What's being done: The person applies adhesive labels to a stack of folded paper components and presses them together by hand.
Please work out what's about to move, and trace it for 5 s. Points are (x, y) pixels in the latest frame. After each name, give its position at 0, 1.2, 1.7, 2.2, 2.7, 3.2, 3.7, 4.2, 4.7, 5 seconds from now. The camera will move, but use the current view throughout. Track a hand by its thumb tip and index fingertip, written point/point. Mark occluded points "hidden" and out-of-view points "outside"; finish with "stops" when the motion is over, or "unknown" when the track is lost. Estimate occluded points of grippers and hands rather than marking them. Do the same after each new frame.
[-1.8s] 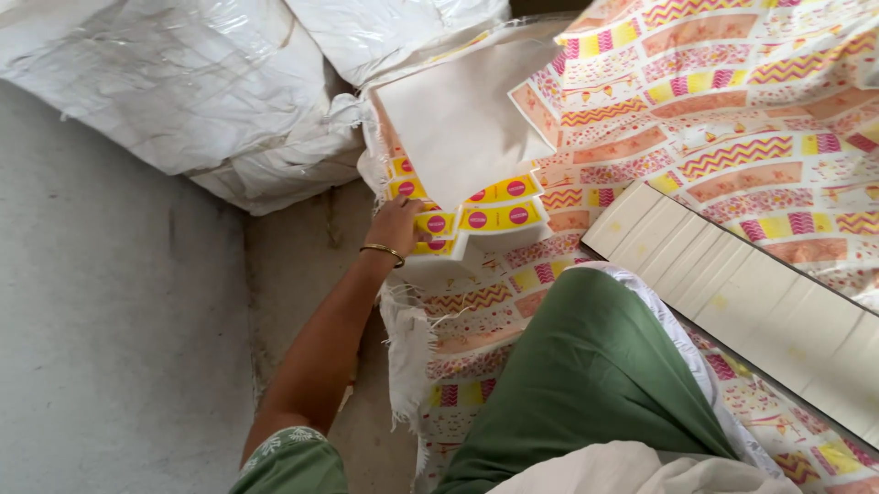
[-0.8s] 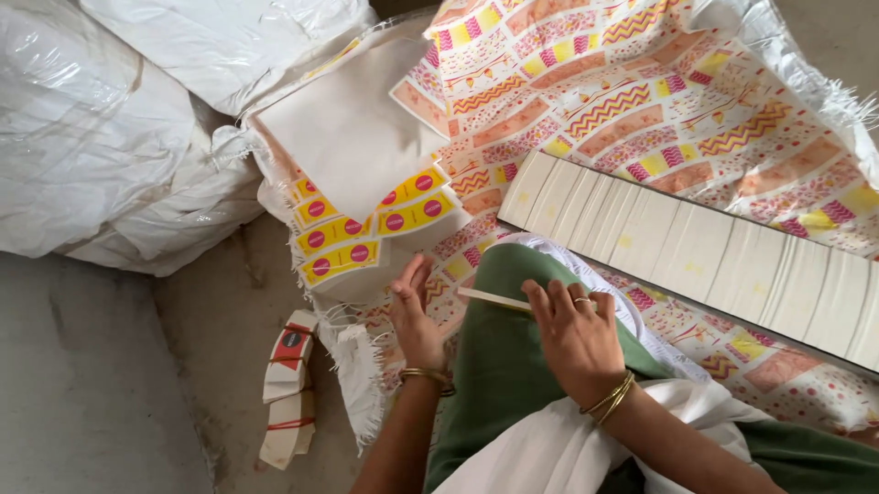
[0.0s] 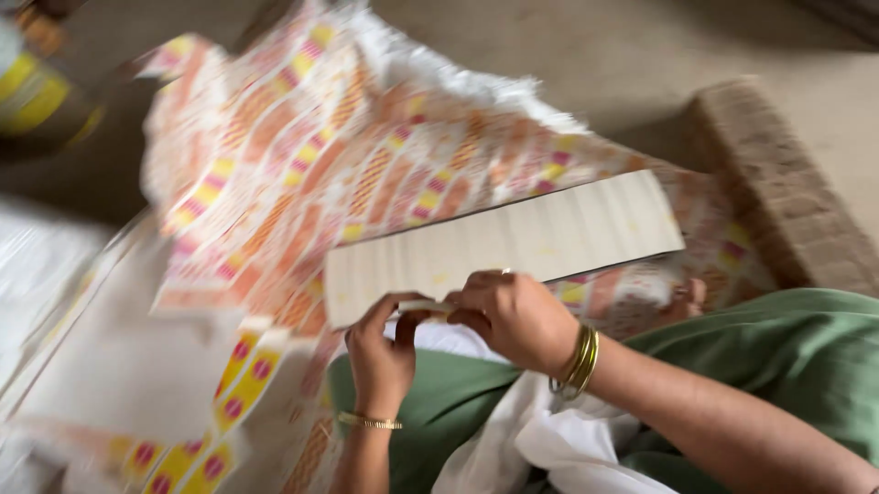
small stack of yellow and pink labels: (437, 307) (662, 206) (662, 215) (659, 213) (654, 205) (652, 206) (660, 204) (655, 212) stops
left hand: (417, 308)/(421, 295) (661, 187)/(623, 129) (665, 184)/(621, 129) (656, 186)/(622, 129) (653, 187)/(617, 131) (649, 194)/(618, 136) (649, 197)/(621, 135) (655, 185)/(619, 133) (655, 190)/(614, 137) (654, 180)/(614, 135)
right hand: (462, 320)/(450, 302) (661, 190)/(670, 190) (649, 183)/(654, 186) (648, 187)/(656, 175) (669, 220)/(673, 219) (664, 238)/(678, 235) (660, 235)/(679, 232) (653, 180)/(665, 184) (646, 185)/(660, 189) (642, 187)/(651, 186)

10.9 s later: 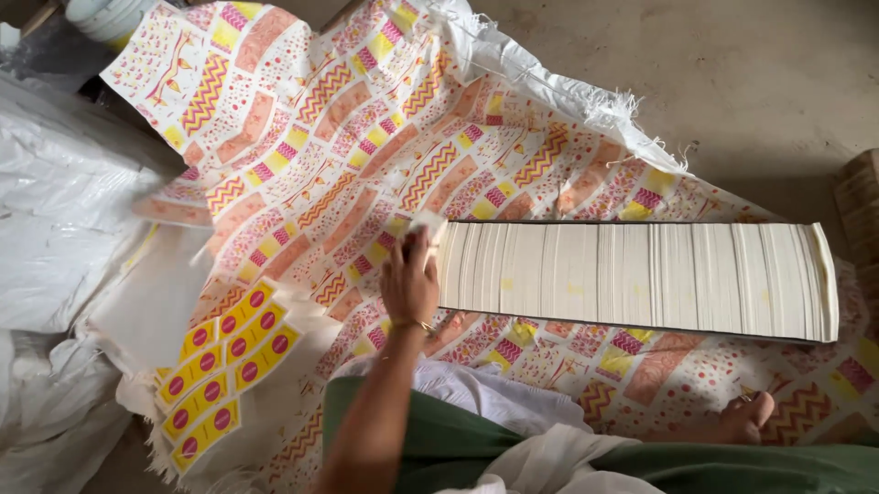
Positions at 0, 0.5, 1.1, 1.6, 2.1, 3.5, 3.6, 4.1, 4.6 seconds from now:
rubber-banded paper bundle with red label: (423, 247) (426, 209) (510, 223) (476, 248) (586, 260) (811, 275) (818, 252) (809, 255) outside
left hand: (432, 261)/(423, 227) (439, 238)/(418, 205) (512, 258)/(504, 224) (483, 276)/(457, 239) (585, 286)/(584, 242) (769, 309)/(813, 274) (787, 271)/(807, 228) (780, 287)/(816, 237) (862, 322)/outside

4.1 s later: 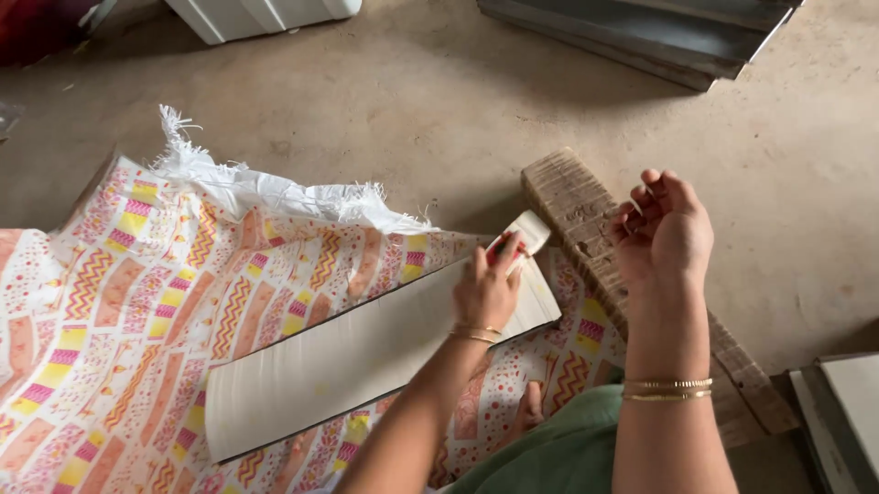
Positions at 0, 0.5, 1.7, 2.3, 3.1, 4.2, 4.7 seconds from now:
long tray of stacked white paper blanks: (379, 350) (379, 350) (379, 350) (379, 350) (430, 338) (399, 324) (424, 345)
rubber-banded paper bundle with red label: (514, 246) (539, 239) (517, 230) (543, 299) (159, 487) stops
left hand: (518, 273)/(516, 232) (542, 278)/(531, 233) (522, 257)/(520, 222) (525, 336)/(539, 297) (260, 382)/(246, 397) (206, 402)/(193, 400) (244, 381)/(216, 384)
right hand: (672, 186)/(650, 184) (674, 182)/(654, 185) (662, 179)/(641, 183) (652, 202)/(636, 201) (569, 252)/(588, 259) (541, 261)/(553, 260) (582, 260)/(584, 254)

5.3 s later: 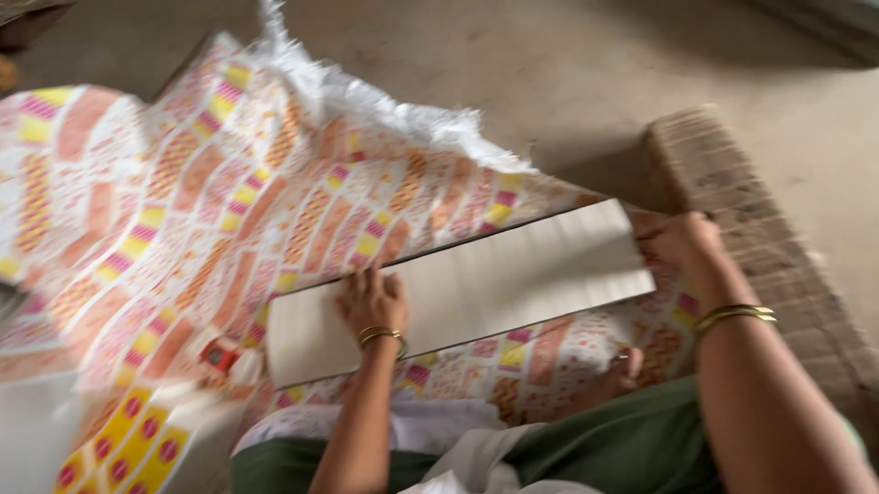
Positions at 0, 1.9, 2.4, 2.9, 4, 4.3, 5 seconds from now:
left hand: (395, 275)/(374, 259) outside outside outside outside outside outside

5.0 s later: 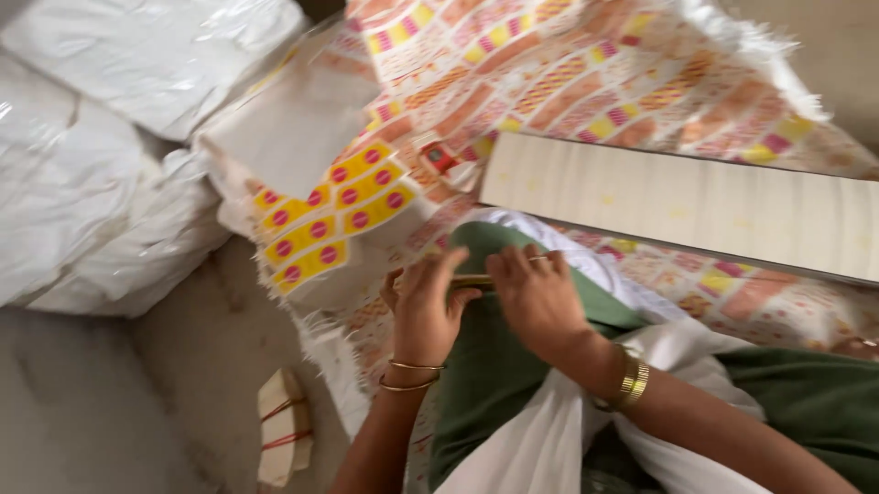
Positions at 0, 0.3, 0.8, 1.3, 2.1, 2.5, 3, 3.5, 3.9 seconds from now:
small stack of yellow and pink labels: (474, 281) (464, 268) (471, 271) (802, 197) outside outside outside stops
left hand: (446, 279)/(448, 258) (399, 285)/(416, 250) (456, 271)/(459, 262) (764, 162)/(782, 155) outside outside outside outside outside
right hand: (509, 288)/(498, 261) (506, 275)/(497, 260) (504, 284)/(494, 263) (825, 199)/(830, 173) outside outside outside outside outside

